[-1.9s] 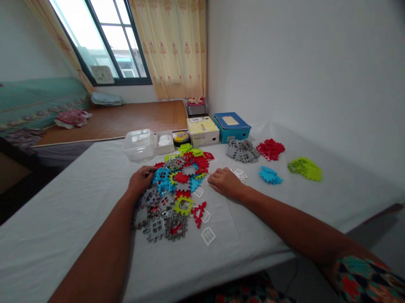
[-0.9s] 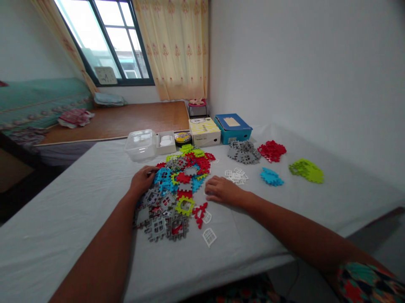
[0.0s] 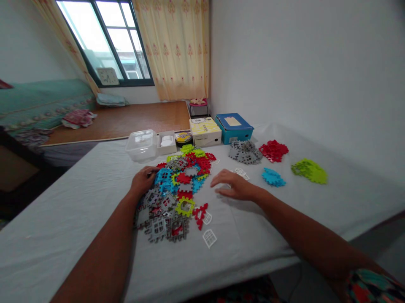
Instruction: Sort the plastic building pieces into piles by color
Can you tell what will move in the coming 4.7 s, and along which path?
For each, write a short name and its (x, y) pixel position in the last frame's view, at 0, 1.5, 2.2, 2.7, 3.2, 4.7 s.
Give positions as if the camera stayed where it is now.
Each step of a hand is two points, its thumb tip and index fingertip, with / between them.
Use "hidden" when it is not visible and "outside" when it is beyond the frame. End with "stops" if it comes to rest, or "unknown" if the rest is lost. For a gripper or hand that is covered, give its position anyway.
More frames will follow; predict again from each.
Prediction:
white arched window piece: (208, 218) (209, 200) hidden hidden hidden hidden
red triangular piece: (201, 215) hidden (211, 183) (214, 185) (209, 189) (265, 149)
right hand: (218, 193)/(212, 189) (215, 193)/(209, 186) (210, 196)/(206, 196) (232, 166)/(232, 167) (213, 192)/(207, 188) (267, 157)/(263, 151)

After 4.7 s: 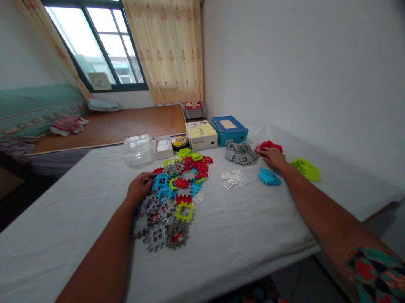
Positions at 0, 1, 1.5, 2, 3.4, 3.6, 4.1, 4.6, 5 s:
white square window piece: (199, 198) (197, 199) (201, 196) (221, 175) hidden hidden hidden hidden hidden
red frame piece: hidden hidden hidden hidden (207, 173) (207, 173) (207, 169) (262, 139) (260, 148)
right hand: (263, 158)/(259, 152) (200, 202)/(202, 199) (201, 202)/(201, 194) (219, 176)/(219, 174) (273, 144)/(273, 143) (264, 143)/(262, 143) (209, 174)/(208, 174) (265, 138)/(265, 136) (261, 143)/(259, 140)

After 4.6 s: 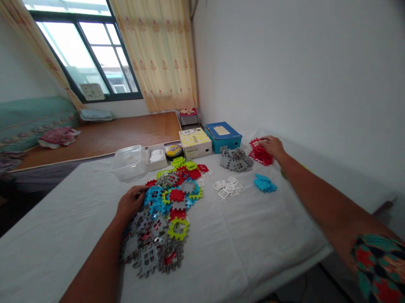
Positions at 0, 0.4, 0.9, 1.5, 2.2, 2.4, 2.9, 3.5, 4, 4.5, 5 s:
red frame piece: (256, 144) (255, 154) hidden hidden hidden hidden hidden hidden hidden hidden hidden
blue frame piece: hidden hidden hidden hidden (191, 191) (193, 192) (212, 171) (264, 180) hidden hidden hidden
lime green frame piece: hidden hidden hidden hidden (197, 196) (197, 196) (197, 196) (197, 196) (197, 196) (210, 179) (290, 170)
right hand: (258, 143)/(259, 141) (255, 149)/(253, 146) (190, 197)/(185, 190) (194, 191)/(189, 189) (205, 178)/(201, 173) (195, 198)/(191, 193) (214, 169)/(211, 165) (270, 171)/(267, 171) (199, 205)/(194, 194) (215, 176)/(211, 175) (295, 166)/(294, 165)

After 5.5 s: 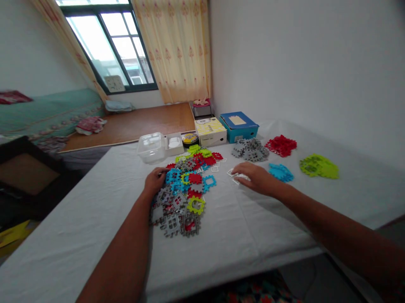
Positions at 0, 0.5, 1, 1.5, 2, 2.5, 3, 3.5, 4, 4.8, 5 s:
heap of mixed-color building pieces: (183, 189) (185, 179) (188, 177) (192, 181) (189, 182) (185, 185) stops
red toothed piece: hidden hidden hidden hidden hidden (214, 158) (214, 158) (214, 158) (212, 159) (289, 139) (284, 140)
left hand: (165, 173)/(169, 171) (163, 174)/(168, 170) (172, 166)/(177, 164) (178, 168)/(180, 167) (165, 169)/(168, 167) (165, 169)/(171, 169) (164, 169)/(172, 171) (166, 169)/(173, 171) stops
right hand: (237, 178)/(234, 176) (189, 217)/(179, 213) (188, 202)/(180, 203) (215, 194)/(212, 178) (215, 189)/(209, 182) (215, 185)/(209, 183) (213, 186)/(210, 184) (219, 168)/(213, 164) (212, 160)/(212, 156) (292, 134)/(296, 133) unknown

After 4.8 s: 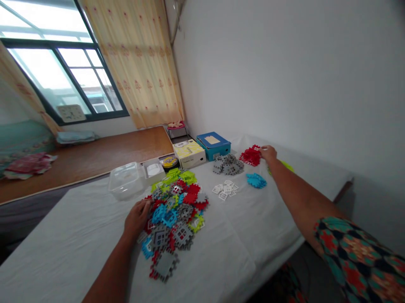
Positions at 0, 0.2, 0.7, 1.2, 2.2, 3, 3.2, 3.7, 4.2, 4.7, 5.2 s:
red solid piece: (192, 192) (192, 192) (192, 192) (194, 190) (254, 155) hidden hidden hidden hidden hidden hidden
gray toothed piece: hidden hidden hidden hidden (199, 200) (202, 190) (222, 159) (229, 161) hidden hidden hidden

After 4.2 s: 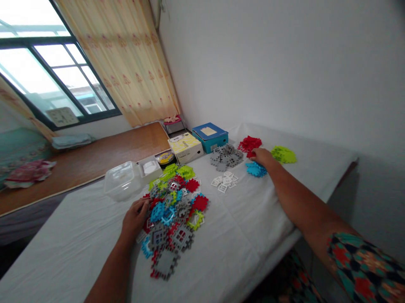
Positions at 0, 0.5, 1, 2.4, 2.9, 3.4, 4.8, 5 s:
red solid square piece: (200, 203) (200, 203) (201, 202) (245, 150) hidden hidden hidden hidden
blue square piece: hidden hidden hidden (201, 199) (201, 199) (202, 199) (257, 168) hidden
right hand: (251, 159)/(253, 156) (254, 147)/(257, 146) (206, 213)/(195, 207) (250, 153)/(244, 149) (242, 152)/(239, 149) (207, 201)/(200, 196) (242, 156)/(243, 158) (214, 181)/(208, 180)

